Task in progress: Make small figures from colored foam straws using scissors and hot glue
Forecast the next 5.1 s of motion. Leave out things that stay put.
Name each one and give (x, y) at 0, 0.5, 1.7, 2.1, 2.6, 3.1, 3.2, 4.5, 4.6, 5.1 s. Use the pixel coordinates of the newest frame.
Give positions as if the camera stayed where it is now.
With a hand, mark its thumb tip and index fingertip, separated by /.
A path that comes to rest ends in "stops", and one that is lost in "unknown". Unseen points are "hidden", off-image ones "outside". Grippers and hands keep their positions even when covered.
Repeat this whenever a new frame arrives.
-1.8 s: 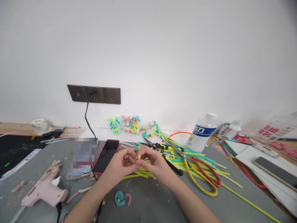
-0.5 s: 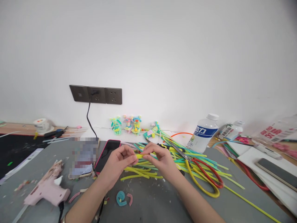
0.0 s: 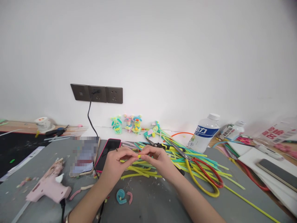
short yellow fuzzy straw: (139, 156) (137, 155) (130, 148) (134, 151) (140, 161) (142, 164) (142, 164) (141, 165) (141, 165) (139, 163)
short yellow fuzzy straw: hidden hidden (137, 163) (149, 145) (147, 148) (147, 148) (147, 148) (152, 153) (152, 153) (155, 155)
left hand: (138, 157)/(139, 158) (139, 156)/(139, 157) (131, 146)/(133, 141) (135, 150)/(135, 149) (144, 161)/(143, 160) (144, 163)/(143, 163) (144, 163)/(142, 162) (143, 163)/(139, 165) (143, 163)/(139, 165) (142, 161)/(137, 164)
right hand: (139, 155)/(138, 158) (139, 154)/(137, 158) (140, 165)/(141, 167) (148, 144)/(151, 153) (146, 147)/(148, 153) (145, 148)/(146, 153) (145, 148)/(146, 153) (145, 159)/(146, 158) (145, 158)/(146, 159) (144, 155)/(144, 159)

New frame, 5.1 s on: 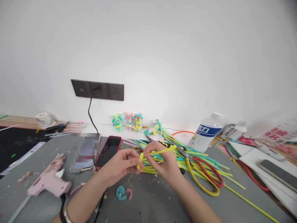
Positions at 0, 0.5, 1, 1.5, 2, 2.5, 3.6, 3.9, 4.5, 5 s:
short yellow fuzzy straw: (140, 160) (140, 163) (141, 184) stops
short yellow fuzzy straw: (155, 153) (158, 146) (152, 154) (151, 153) (150, 160) (149, 160) (149, 151) (146, 156) (143, 161) (141, 159)
left hand: (142, 158)/(137, 161) (143, 161)/(140, 163) (145, 161)/(142, 165) (143, 156)/(138, 163) (139, 149)/(136, 157) (137, 146)/(135, 154) (145, 158)/(143, 161) (147, 159)/(142, 168) (147, 166)/(144, 169) (142, 154)/(136, 161)
right hand: (145, 153)/(145, 156) (150, 147)/(150, 151) (144, 158)/(145, 160) (144, 154)/(144, 157) (142, 157)/(142, 162) (141, 156)/(138, 154) (146, 151)/(143, 155) (143, 158)/(143, 160) (143, 161)/(144, 163) (144, 157)/(148, 163)

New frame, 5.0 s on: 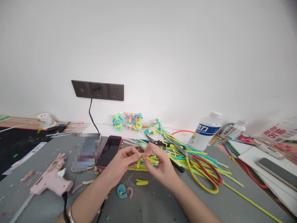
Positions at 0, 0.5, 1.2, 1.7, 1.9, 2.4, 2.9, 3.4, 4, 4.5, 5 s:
short yellow fuzzy straw: (142, 158) (141, 158) (141, 159) (143, 158) (144, 155) (144, 168) (144, 168) (142, 168) (143, 169) (141, 162) (140, 157)
left hand: (142, 153)/(136, 160) (140, 149)/(132, 159) (138, 146)/(134, 156) (137, 149)/(135, 155) (139, 149)/(136, 156) (149, 169)/(146, 174) (148, 170)/(145, 172) (146, 168)/(145, 169) (149, 168)/(145, 173) (145, 157)/(144, 163) (141, 152)/(140, 154)
right hand: (144, 156)/(148, 162) (142, 157)/(141, 162) (141, 158)/(140, 162) (141, 157)/(142, 158) (142, 154)/(143, 155) (142, 163)/(143, 163) (142, 159)/(144, 161) (141, 160)/(144, 161) (140, 163)/(144, 164) (144, 155)/(146, 161) (143, 158)/(139, 161)

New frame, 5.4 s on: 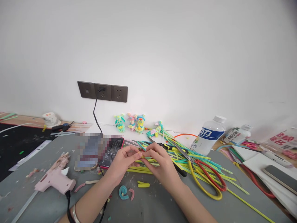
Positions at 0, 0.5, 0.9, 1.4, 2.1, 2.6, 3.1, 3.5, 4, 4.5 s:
short yellow fuzzy straw: (142, 155) (143, 159) (144, 175) (143, 181) (143, 182) (143, 182) (144, 182) (144, 171) (142, 156) (142, 157)
short yellow fuzzy straw: hidden hidden (139, 168) (139, 168) (142, 169) (147, 157) (155, 152) (154, 151) (153, 157) (153, 158)
left hand: (144, 152)/(140, 155) (145, 155)/(139, 159) (139, 145)/(138, 150) (138, 144)/(136, 145) (139, 146)/(139, 154) (143, 156)/(142, 158) (145, 183)/(145, 183) (144, 172)/(146, 173) (142, 157)/(140, 157) (142, 157)/(142, 158)
right hand: (144, 156)/(143, 158) (144, 158)/(146, 164) (142, 173)/(144, 178) (143, 181)/(144, 184) (146, 171)/(144, 174) (146, 156)/(146, 159) (153, 147)/(155, 151) (152, 148)/(152, 152) (147, 153)/(149, 158) (145, 156)/(150, 160)

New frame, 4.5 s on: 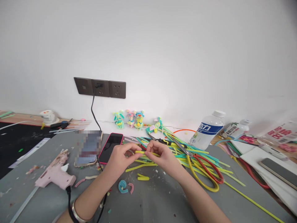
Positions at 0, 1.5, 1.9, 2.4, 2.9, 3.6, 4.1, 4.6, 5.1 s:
short yellow fuzzy straw: (140, 152) (141, 149) (143, 151) (139, 157) (143, 177) stops
short yellow fuzzy straw: (151, 154) (145, 150) (147, 152) (147, 147) (142, 156) (141, 154) (144, 159) (146, 164) (150, 164)
left hand: (141, 153)/(141, 153) (138, 149)/(138, 155) (140, 153)/(142, 157) (142, 159)/(142, 162) (142, 152)/(140, 159) (143, 150)/(138, 158) (139, 144)/(137, 150) (141, 146)/(138, 152) (141, 151)/(138, 154)
right hand: (144, 151)/(149, 156) (144, 149)/(146, 154) (146, 152)/(149, 157) (151, 144)/(148, 148) (146, 151)/(143, 153) (146, 151)/(142, 154) (139, 151)/(138, 156) (140, 156)/(142, 160) (142, 155)/(146, 163)

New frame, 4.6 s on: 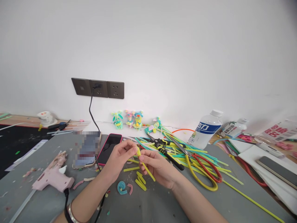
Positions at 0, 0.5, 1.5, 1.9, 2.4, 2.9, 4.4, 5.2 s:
short yellow fuzzy straw: (145, 165) (149, 164) (147, 151) (147, 152) (145, 174) (143, 177) (138, 152) (145, 150)
left hand: (139, 146)/(136, 153) (140, 151)/(136, 155) (140, 147)/(136, 153) (142, 152)/(137, 155) (146, 176)/(142, 178) (146, 182)/(140, 184) (138, 144)/(134, 152) (139, 149)/(138, 151)
right hand: (139, 156)/(141, 161) (141, 156)/(145, 164) (143, 150)/(145, 151) (143, 151)/(146, 156) (143, 175)/(144, 177) (141, 178)/(143, 180) (140, 154)/(137, 158) (141, 149)/(143, 151)

